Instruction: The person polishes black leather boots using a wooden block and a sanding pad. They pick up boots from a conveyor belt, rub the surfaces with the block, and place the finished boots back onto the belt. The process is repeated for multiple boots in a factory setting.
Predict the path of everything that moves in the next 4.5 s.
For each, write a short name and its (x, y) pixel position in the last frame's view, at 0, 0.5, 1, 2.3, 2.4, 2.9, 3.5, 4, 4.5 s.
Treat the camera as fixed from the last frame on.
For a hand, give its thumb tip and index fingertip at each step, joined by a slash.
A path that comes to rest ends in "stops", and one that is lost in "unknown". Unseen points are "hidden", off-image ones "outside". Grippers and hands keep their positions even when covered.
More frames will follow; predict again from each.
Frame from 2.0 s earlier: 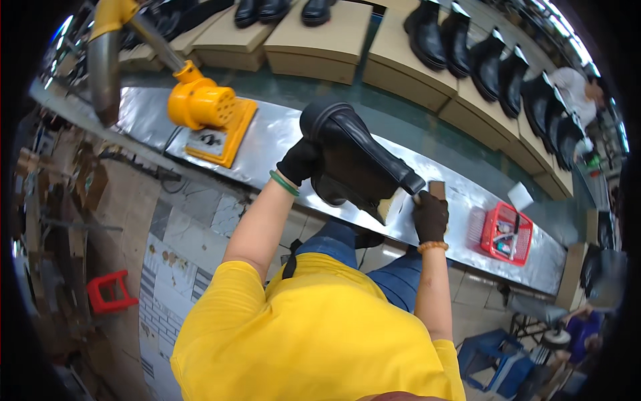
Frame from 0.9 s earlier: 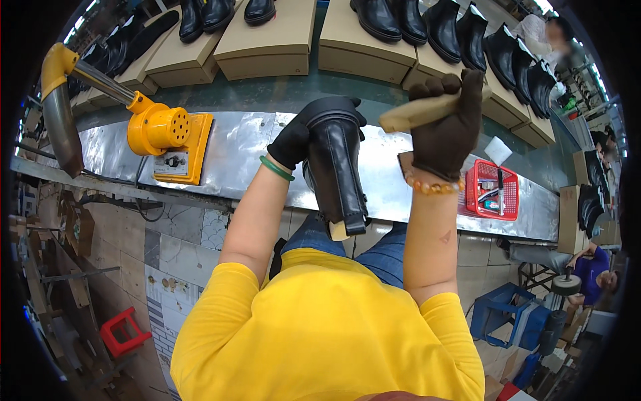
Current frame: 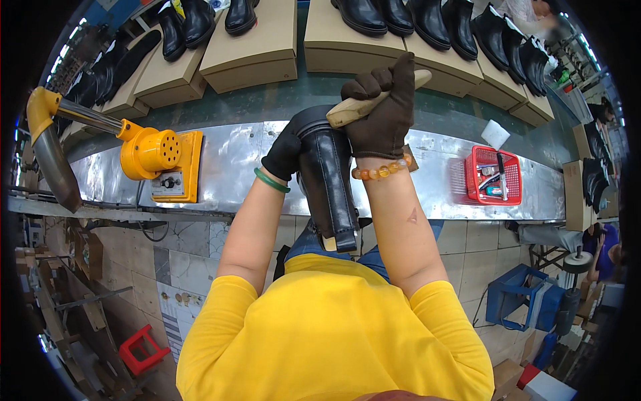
black leather ankle boot: (327, 177) (335, 179) (355, 180) (351, 179) (334, 177) (299, 168) (328, 129) (316, 136) (324, 149)
long wooden polishing block: (377, 97) (385, 102) (408, 100) (408, 112) (407, 118) (400, 137) (369, 190) (364, 201) (355, 204)
left hand: (298, 142)/(333, 113) (306, 144)/(337, 114) (343, 143)/(368, 118) (343, 133)/(364, 119) (329, 124)/(367, 118) (250, 120)/(313, 100) (265, 96)/(292, 89) (244, 106)/(278, 90) (285, 131)/(303, 123)
right hand: (413, 55)/(396, 88) (404, 63)/(405, 90) (445, 67)/(426, 85) (452, 93)/(433, 96) (448, 99)/(430, 104) (430, 112)/(416, 118) (362, 170)/(361, 172) (359, 179)/(348, 186) (340, 198)/(342, 193)

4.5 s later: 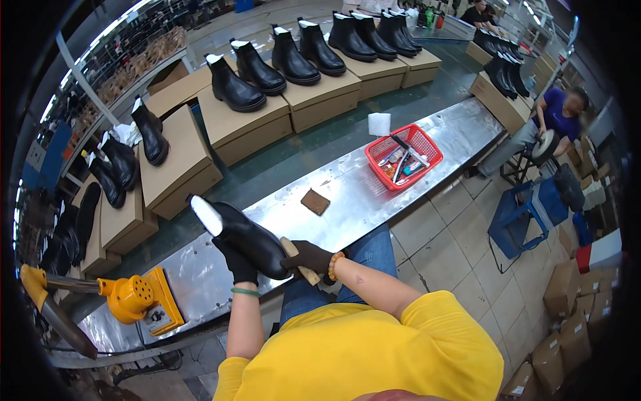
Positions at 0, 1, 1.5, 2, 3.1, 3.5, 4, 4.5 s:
black leather ankle boot: (243, 237) (209, 210) (179, 132) (189, 119) (192, 115) stops
long wooden polishing block: (299, 262) (317, 238) (315, 238) (309, 236) stops
left hand: (215, 237)/(227, 222) (225, 216)/(209, 205) (182, 149)/(170, 140) (179, 155)/(173, 146) (255, 225)/(241, 213) stops
right hand: (283, 264)/(286, 259) (302, 236)/(303, 225) (298, 238)/(299, 228) (293, 237)/(295, 228) stops

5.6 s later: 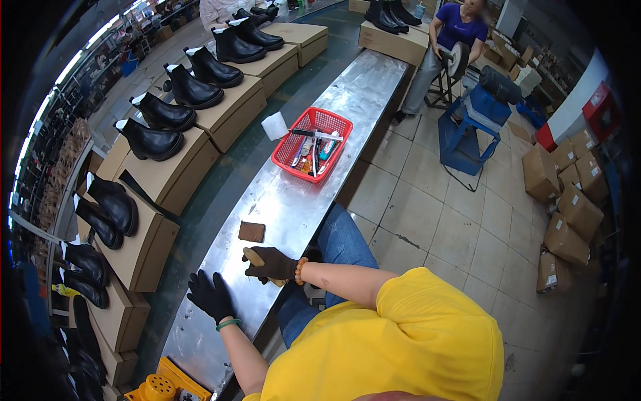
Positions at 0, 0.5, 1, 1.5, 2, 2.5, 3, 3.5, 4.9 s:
long wooden polishing block: hidden (262, 266) (255, 270) (255, 272) (253, 275) (252, 277) (251, 279) (251, 282) (258, 272)
left hand: (215, 276)/(200, 272) (215, 277)/(200, 274) (207, 266)/(192, 264) (197, 265)/(188, 267) (194, 269)/(191, 274) (188, 277)/(185, 277) (210, 275)/(191, 269) (232, 271)/(212, 257) (183, 311)/(168, 321)

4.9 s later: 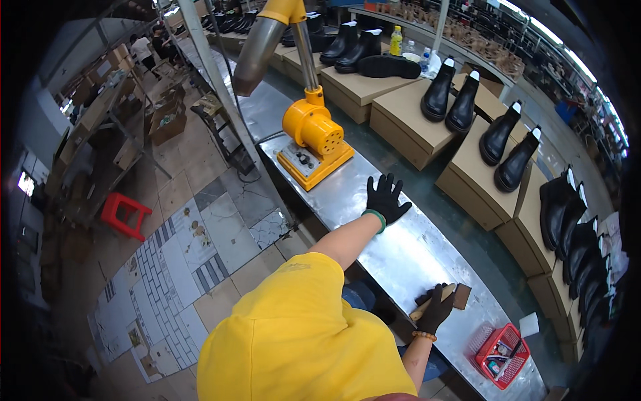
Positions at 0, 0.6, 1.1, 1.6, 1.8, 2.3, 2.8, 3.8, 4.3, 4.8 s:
long wooden polishing block: (432, 303) (432, 302) (424, 296) (425, 296) (425, 293) (423, 291) (425, 294) (425, 294) (422, 291) (419, 289)
left hand: (409, 204)/(399, 180) (409, 218)/(398, 193) (431, 258)/(437, 230) (433, 245)/(442, 224) (410, 206)/(409, 186) (401, 197)/(396, 175) (437, 268)/(452, 252) (426, 278)/(446, 264) (427, 253)/(438, 232) (411, 209)/(408, 187)
right hand: (440, 286)/(442, 286) (439, 285)/(441, 284) (429, 279)/(431, 281) (430, 280)/(432, 280) (431, 279)/(431, 282) (429, 277)/(431, 278) (431, 279)/(435, 279) (433, 280)/(438, 279) (428, 276)/(433, 276) (424, 275)/(429, 274)

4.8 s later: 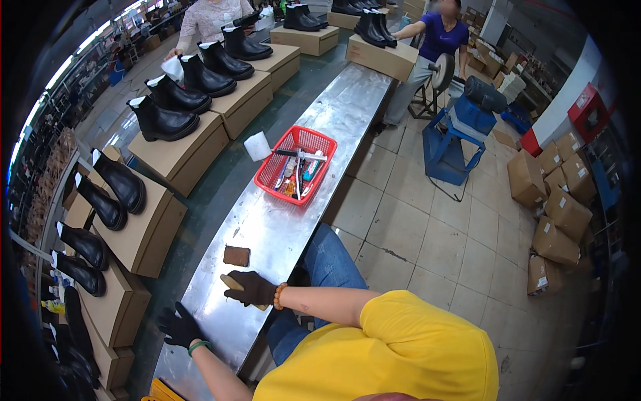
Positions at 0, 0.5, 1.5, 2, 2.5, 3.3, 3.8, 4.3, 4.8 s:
long wooden polishing block: (243, 291) (242, 291) (240, 298) (239, 298) (238, 300) (235, 304) (234, 306) stops
left hand: (179, 305)/(163, 309) (224, 269)/(206, 256) (178, 336)/(161, 339) (219, 289)/(199, 280) (204, 297)/(183, 294) (164, 342)/(150, 349) (176, 340)/(159, 343) (210, 296)/(187, 288) (187, 290)/(171, 286)
right hand: (226, 294)/(227, 283) (226, 294)/(223, 273) (223, 300)/(223, 289) (221, 299)/(222, 291) (220, 303)/(220, 290) (218, 307)/(219, 296) (217, 309)/(219, 298) stops

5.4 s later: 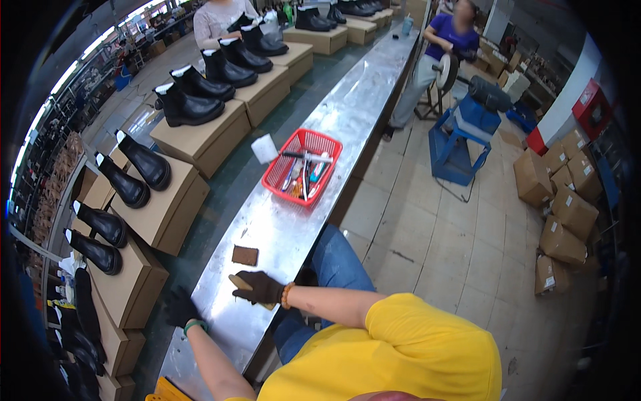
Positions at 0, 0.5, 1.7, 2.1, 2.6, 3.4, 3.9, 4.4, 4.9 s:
long wooden polishing block: (251, 291) (250, 292) (246, 298) (246, 299) (244, 302) (239, 307) (239, 306) (239, 308) (237, 311)
left hand: (181, 291)/(171, 294) (184, 298)/(171, 301) (218, 306)/(198, 301) (202, 288)/(181, 288) (174, 322)/(155, 319) (194, 323)/(175, 325) (218, 310)/(196, 303) (174, 342)/(159, 347) (195, 328)/(175, 329)
right hand: (234, 294)/(235, 283) (233, 294)/(234, 285) (230, 301)/(230, 289) (229, 301)/(231, 292) (228, 305)/(230, 296) (223, 309)/(225, 298) (224, 309)/(228, 300) (223, 311)/(227, 302) (221, 314)/(225, 304)

